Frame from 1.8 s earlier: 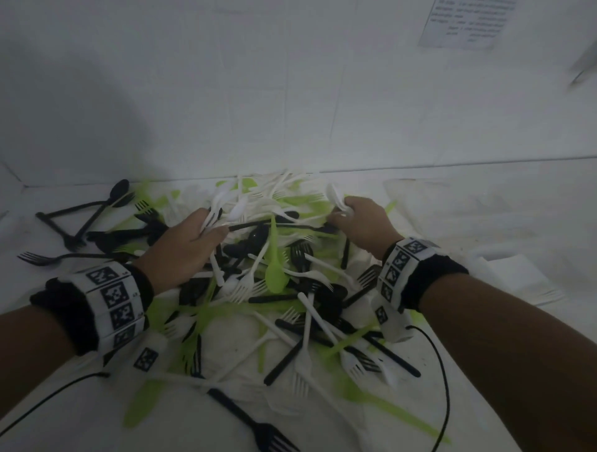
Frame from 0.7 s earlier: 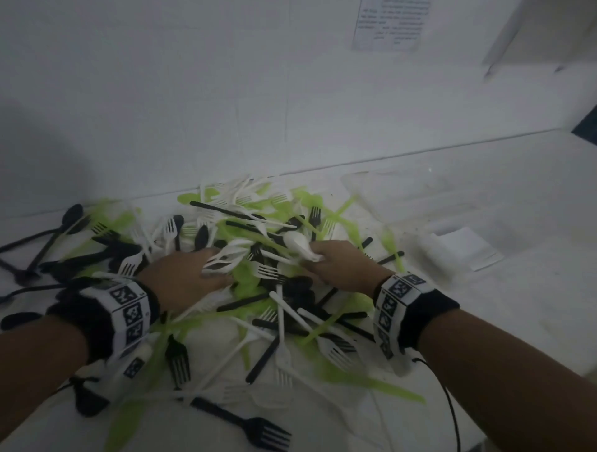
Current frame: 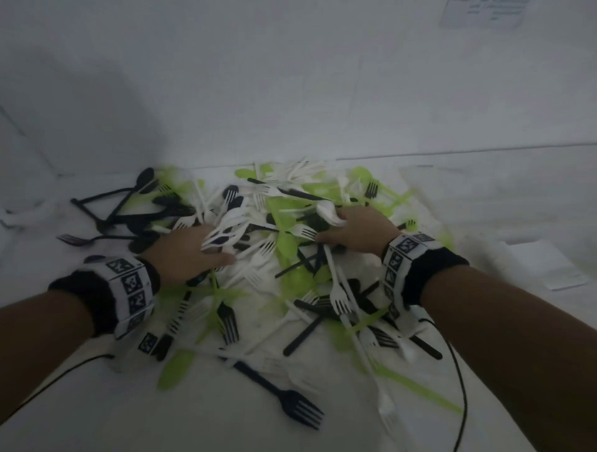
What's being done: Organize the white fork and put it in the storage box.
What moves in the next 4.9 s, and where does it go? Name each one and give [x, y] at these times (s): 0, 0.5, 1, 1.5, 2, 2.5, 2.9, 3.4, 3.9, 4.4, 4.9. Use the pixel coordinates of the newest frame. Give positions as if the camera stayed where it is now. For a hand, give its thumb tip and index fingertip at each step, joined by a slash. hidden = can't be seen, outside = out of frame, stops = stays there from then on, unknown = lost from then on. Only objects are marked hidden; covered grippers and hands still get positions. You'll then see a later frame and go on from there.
bunch of white plastic spoons: [227, 232] [225, 233] [238, 206] [310, 206] [316, 192] [302, 216] [280, 210] [229, 228] [252, 224] [281, 230] [240, 244]
small bunch of white plastic spoons: [328, 212] [323, 208] [350, 209] [433, 227] [383, 203] [384, 202] [334, 207] [279, 216] [311, 210] [316, 213] [278, 218]
left hand: [239, 253]/[219, 253] [225, 255]/[211, 260] [240, 227]/[228, 239] [308, 227]/[310, 237] [331, 205]/[344, 214] [308, 227]/[315, 238] [275, 227]/[278, 246] [242, 242]/[253, 241] [256, 237]/[264, 254] [275, 230]/[276, 240] [239, 242]/[255, 231]
right hand: [314, 235]/[339, 229] [315, 225]/[336, 230] [348, 230]/[337, 215] [412, 243]/[408, 210] [354, 214]/[345, 213] [359, 207]/[355, 216] [303, 214]/[296, 227] [254, 227]/[241, 235] [285, 218]/[274, 227] [281, 221]/[272, 225] [250, 222]/[259, 236]

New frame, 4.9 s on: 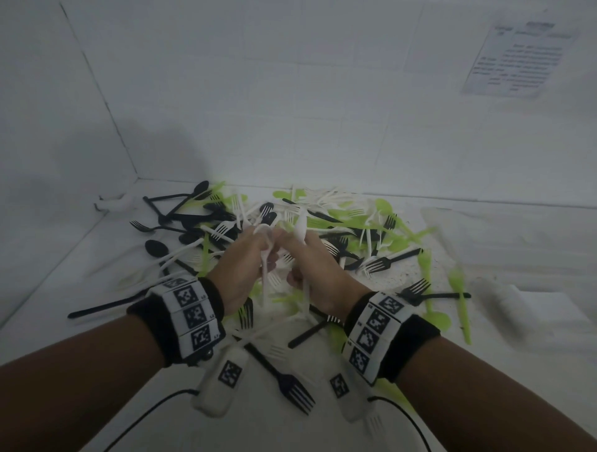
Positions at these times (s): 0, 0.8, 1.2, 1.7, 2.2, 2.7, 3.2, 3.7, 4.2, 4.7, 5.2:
bunch of white plastic spoons: [268, 242] [239, 221] [214, 205] [128, 292] [150, 311] [149, 274] [158, 269] [175, 240] [240, 230] [232, 249] [229, 210]
left hand: [268, 241]/[281, 236] [240, 211]/[246, 212] [221, 206]/[224, 204] [135, 305]/[133, 288] [156, 319]/[156, 305] [159, 279]/[156, 260] [170, 273]/[169, 265] [182, 251]/[180, 235] [230, 235]/[248, 214] [229, 254]/[240, 242] [236, 193]/[234, 202]
right hand: [279, 225]/[284, 240] [258, 239]/[272, 241] [222, 259]/[235, 282] [230, 303]/[238, 271] [228, 289]/[230, 264] [208, 293]/[226, 270] [203, 293]/[210, 265] [274, 254]/[269, 247] [293, 222]/[298, 234] [336, 195]/[340, 193] [277, 201]/[272, 188]

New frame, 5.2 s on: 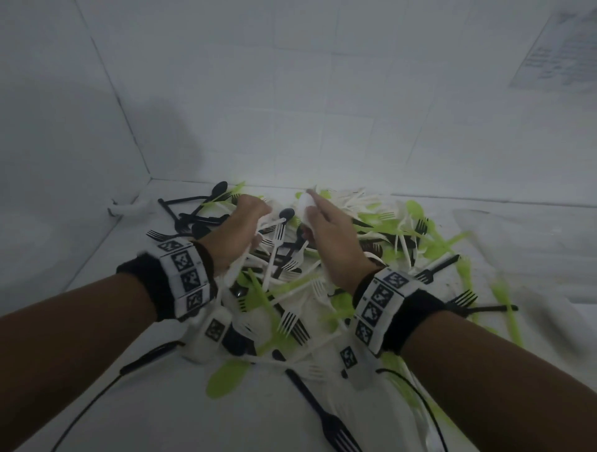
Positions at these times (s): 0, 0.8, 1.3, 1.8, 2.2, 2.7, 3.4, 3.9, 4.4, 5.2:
bunch of white plastic spoons: [264, 220] [366, 226] [557, 296] outside outside outside outside outside outside outside
left hand: [272, 201]/[269, 211] [362, 224]/[372, 220] [563, 296]/[548, 283] outside outside/[585, 311] outside/[582, 311] outside/[581, 313] outside/[582, 313] outside/[581, 311] outside/[585, 309]
right hand: [315, 209]/[307, 193] [373, 250]/[345, 259] [544, 297]/[537, 296] outside outside outside outside outside outside outside

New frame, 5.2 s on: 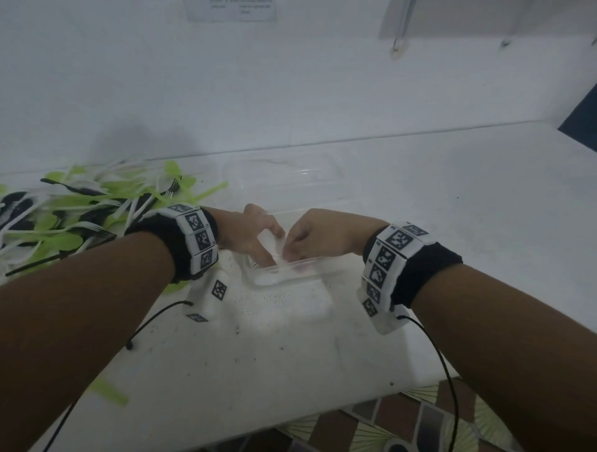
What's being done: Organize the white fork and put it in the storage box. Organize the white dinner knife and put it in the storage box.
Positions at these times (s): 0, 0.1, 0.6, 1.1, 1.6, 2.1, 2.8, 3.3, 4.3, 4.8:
bunch of white plastic spoons: [273, 246] [284, 248] [291, 243] [279, 244] stops
bunch of white plastic forks: hidden hidden hidden hidden hidden hidden [45, 347] [51, 334] outside outside
bunch of white plastic forks: hidden hidden hidden hidden hidden hidden hidden hidden [49, 266] [8, 273]
left hand: [275, 264]/[281, 232] [273, 265]/[280, 232] [272, 265]/[278, 232] [180, 209]/[165, 186] [50, 281]/[41, 258] [18, 327]/[33, 312] [22, 344]/[25, 340] [2, 332]/[36, 322] outside outside
right hand: [287, 253]/[290, 262] [302, 238]/[316, 246] [329, 234]/[338, 228] [206, 184]/[227, 173] [80, 248]/[126, 238] [62, 328]/[66, 317] [139, 294]/[132, 276] [147, 254]/[155, 253] [68, 270]/[59, 266] [48, 267]/[44, 267]

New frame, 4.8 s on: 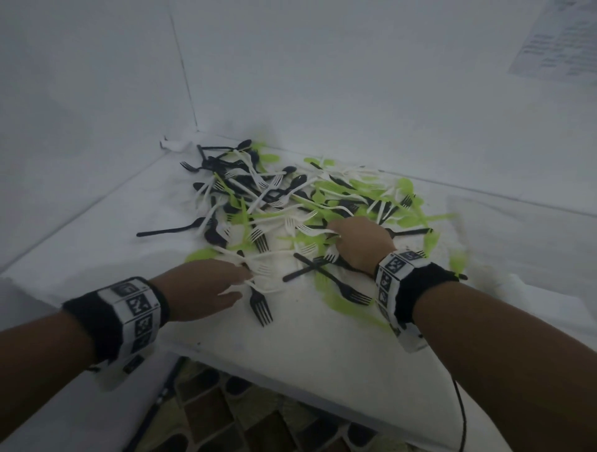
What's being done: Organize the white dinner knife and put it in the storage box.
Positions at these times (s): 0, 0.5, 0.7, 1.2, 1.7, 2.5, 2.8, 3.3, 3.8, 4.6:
bunch of white plastic forks: [254, 282] [268, 269] [264, 254] [256, 252] [300, 246] [237, 208] [231, 232] [234, 236] [231, 234] [237, 236]
bunch of white plastic forks: [312, 229] [334, 187] [314, 180] [297, 218] [346, 178] [290, 193] [276, 221] [271, 222] [285, 181] [297, 188]
left hand: [245, 291]/[258, 274] [255, 274]/[255, 276] [244, 259]/[243, 264] [248, 256]/[236, 256] [290, 250]/[280, 249] [231, 224]/[222, 232] [220, 247]/[209, 253] [225, 251]/[213, 258] [224, 249]/[211, 255] [230, 249]/[216, 256]
right hand: [342, 237]/[331, 234] [334, 196]/[342, 199] [316, 195]/[324, 206] [303, 234]/[310, 236] [337, 191]/[337, 196] [288, 213]/[295, 220] [267, 260]/[292, 247] [252, 247]/[286, 250] [279, 198]/[284, 205] [298, 204]/[300, 214]

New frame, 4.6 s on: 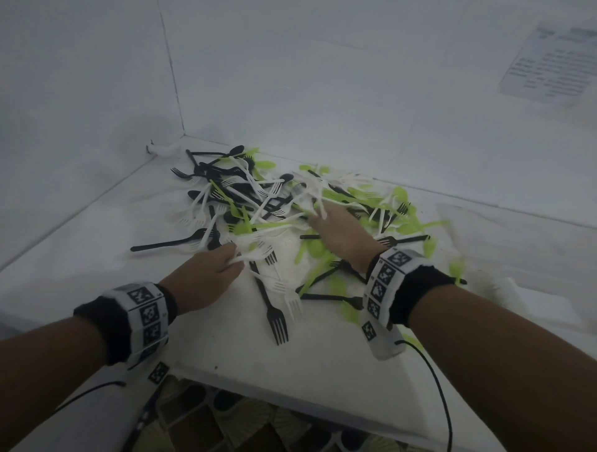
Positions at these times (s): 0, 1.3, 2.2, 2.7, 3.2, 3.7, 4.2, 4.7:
bunch of white plastic forks: [248, 249] [220, 252] [216, 295] [269, 213] [382, 217] [445, 232] [449, 234] [440, 234]
bunch of white plastic forks: [310, 198] [290, 256] [260, 234] [342, 166] [451, 217] [501, 234] [477, 232] [472, 234]
black plastic fork: [268, 306] [243, 307] [236, 291] [233, 282] [233, 282] hidden hidden hidden
left hand: [241, 262]/[226, 270] [204, 264]/[198, 263] [214, 307]/[193, 308] [265, 232]/[253, 236] [384, 230]/[388, 240] [455, 247]/[457, 256] [467, 243]/[472, 251] [459, 260]/[459, 267]
right hand: [312, 214]/[312, 224] [291, 270]/[297, 272] [268, 238]/[271, 241] [330, 168]/[331, 178] [432, 220]/[427, 227] [478, 234]/[473, 241] [452, 241]/[436, 242] [454, 240]/[436, 248]

